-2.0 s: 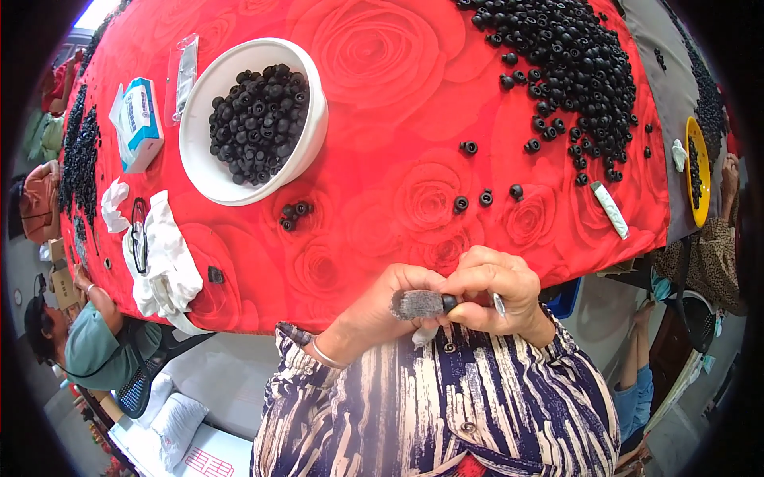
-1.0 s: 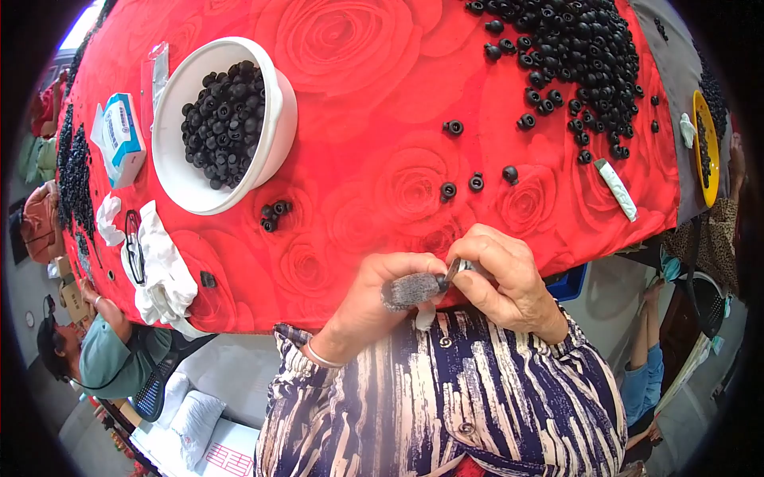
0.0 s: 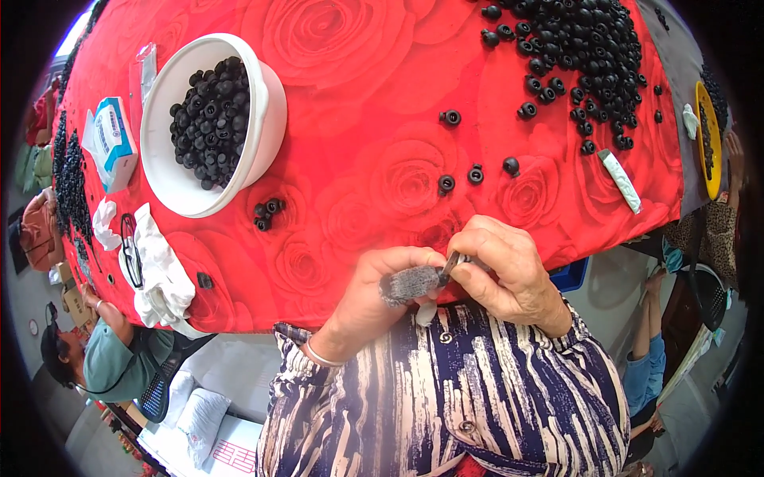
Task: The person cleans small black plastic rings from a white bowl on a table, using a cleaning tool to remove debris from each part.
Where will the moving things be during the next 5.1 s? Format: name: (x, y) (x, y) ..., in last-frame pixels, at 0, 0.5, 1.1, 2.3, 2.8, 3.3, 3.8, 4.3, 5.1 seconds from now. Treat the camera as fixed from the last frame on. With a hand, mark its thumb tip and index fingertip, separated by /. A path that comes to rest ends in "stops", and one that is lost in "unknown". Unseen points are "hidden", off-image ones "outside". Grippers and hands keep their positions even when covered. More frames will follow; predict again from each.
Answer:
small metal trimming blade: (452, 262) (452, 261) (454, 261) (463, 251) (455, 256) (499, 253) (483, 256) (482, 312) (478, 256)
black plastic ring: (442, 277) (441, 275) (441, 275) (441, 264) (443, 270) (441, 259) (448, 248) (451, 293) (433, 263)
left hand: (423, 277)/(442, 262) (421, 277)/(441, 260) (422, 274)/(442, 261) (419, 261)/(439, 254) (424, 263)/(444, 256) (422, 266)/(435, 245) (432, 273)/(436, 245) (434, 290)/(447, 281) (428, 272)/(440, 256)
right hand: (452, 272)/(454, 253) (451, 272)/(454, 253) (452, 272)/(456, 253) (462, 264)/(465, 248) (454, 268)/(457, 248) (465, 278)/(473, 242) (443, 268)/(451, 241) (451, 307)/(437, 274) (470, 280)/(465, 244)

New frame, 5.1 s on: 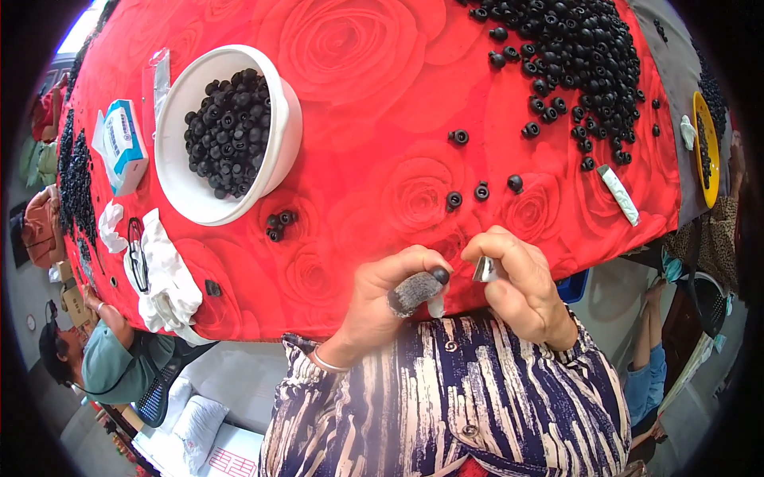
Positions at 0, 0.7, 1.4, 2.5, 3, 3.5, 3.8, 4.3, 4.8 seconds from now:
small metal trimming blade: (483, 268) (461, 265) (460, 270) (480, 283) (488, 321) (501, 290) (478, 273) (466, 272) (464, 270)
left hand: (436, 284)/(447, 269) (439, 292)/(453, 270) (441, 291)/(456, 275) (441, 278)/(452, 262) (438, 285)/(457, 271) (432, 294)/(444, 267) (439, 300)/(448, 276) stops
right hand: (476, 291)/(471, 257) (465, 275)/(462, 253) (463, 277)/(463, 259) (463, 288)/(462, 258) (447, 296)/(456, 281) (469, 314)/(476, 275) (480, 286)/(474, 265) (469, 284)/(468, 264) (467, 282)/(466, 260)

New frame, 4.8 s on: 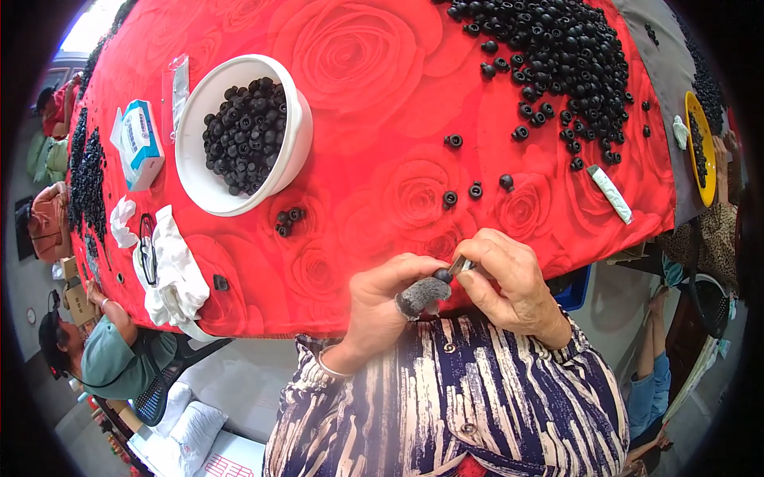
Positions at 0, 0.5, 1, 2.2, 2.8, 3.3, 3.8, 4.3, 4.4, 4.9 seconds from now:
small metal trimming blade: (460, 265) (458, 264) (458, 281) (500, 298) (498, 323) (486, 328) (490, 339) (491, 318) (488, 316) (474, 304)
black plastic ring: (443, 277) (441, 275) (443, 282) (449, 295) (449, 292) (450, 288) (450, 285) (445, 279) (444, 278) hidden
left hand: (436, 290)/(442, 264) (437, 289)/(436, 264) (438, 294)/(437, 271) (437, 291)/(453, 289) (440, 297)/(452, 288) (440, 298)/(452, 283) (444, 292)/(456, 278) (441, 287)/(453, 270) stops
right hand: (462, 277)/(461, 255) (458, 277)/(459, 258) (459, 292)/(459, 275) (455, 309)/(455, 279) (463, 304)/(461, 283) (457, 302)/(452, 284) (466, 316)/(456, 294) (464, 300)/(444, 269) (466, 297)/(446, 266) (462, 281)/(440, 247)

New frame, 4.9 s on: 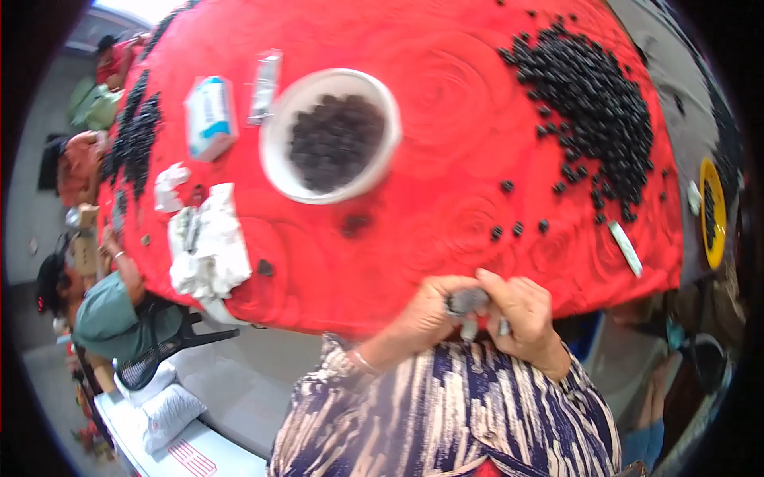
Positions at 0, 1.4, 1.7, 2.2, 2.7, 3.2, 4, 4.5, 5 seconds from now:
small metal trimming blade: (504, 327) (520, 318) (541, 309) (525, 324) (523, 349) (531, 341) (500, 301) stops
black plastic ring: (495, 233) (492, 237) (489, 284) (488, 316) (493, 329) (492, 312) (486, 309) stops
left hand: (478, 304)/(486, 295) (494, 246)/(492, 226) (486, 287)/(484, 264) (484, 310)/(489, 296) (485, 326)/(496, 325) (483, 318)/(496, 310) (476, 317)/(491, 305) (475, 316)/(489, 305) unknown
right hand: (494, 308)/(486, 273) (510, 289)/(516, 277) (511, 295)/(517, 276) (485, 331)/(482, 301) (484, 339)/(488, 310) (496, 332)/(505, 301) (502, 311)/(503, 291) stops

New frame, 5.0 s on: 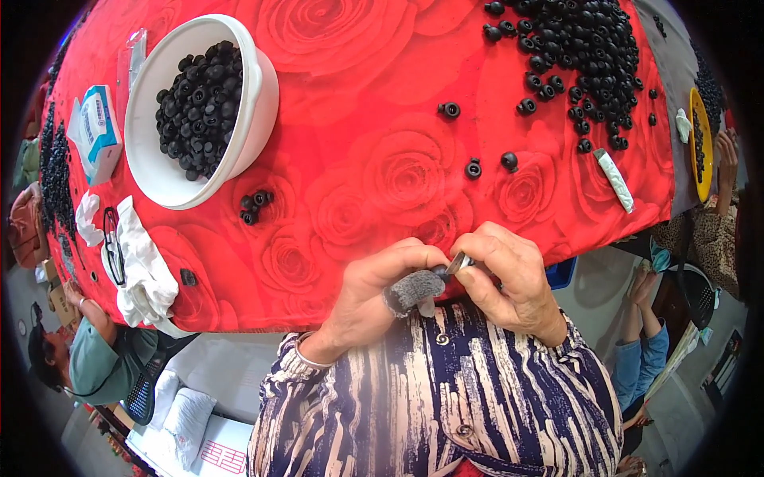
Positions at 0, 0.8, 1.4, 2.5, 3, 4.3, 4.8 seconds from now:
small metal trimming blade: (457, 262) (455, 269) (474, 262) (493, 316) (469, 179) (502, 305) (506, 308)
black plastic ring: (473, 169) (473, 169) (473, 169) (473, 169) (471, 168) (464, 300) (461, 294)
right hand: (460, 273)/(462, 253) (460, 279)/(457, 258) (462, 280)/(460, 251) (464, 269)/(478, 269) (463, 180)/(480, 162) (454, 313)/(455, 276) (454, 310)/(455, 273)

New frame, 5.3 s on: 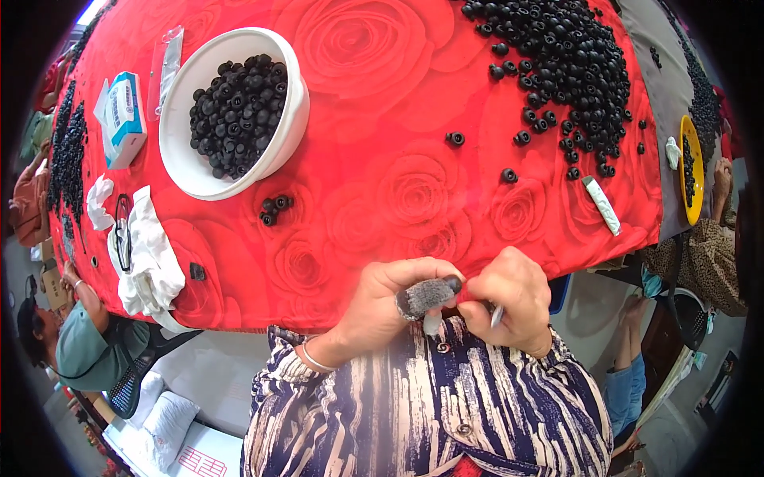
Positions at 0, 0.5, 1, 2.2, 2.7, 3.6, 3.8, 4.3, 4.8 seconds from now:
small metal trimming blade: (497, 315) (473, 272) (465, 273) (463, 269) (463, 270) (462, 279) (460, 303) (473, 308) (491, 305)
black plastic ring: (454, 284) (451, 282) (454, 284) (451, 278) (452, 279) (452, 282) (444, 259) (451, 281) (454, 291)
left hand: (443, 292)/(459, 279) (439, 289)/(455, 278) (435, 286)/(454, 275) (435, 281)/(453, 272) (434, 280)/(452, 271) (436, 288)/(454, 277) (432, 265)/(448, 259) (435, 286)/(449, 272) (439, 288)/(455, 276)
right hand: (463, 296)/(472, 279) (475, 282)/(473, 258) (470, 283)/(468, 262) (466, 280)/(469, 259) (465, 281)/(467, 260) (461, 289)/(466, 269) (460, 310)/(461, 289) (447, 291)/(451, 265) (464, 307)/(476, 276)

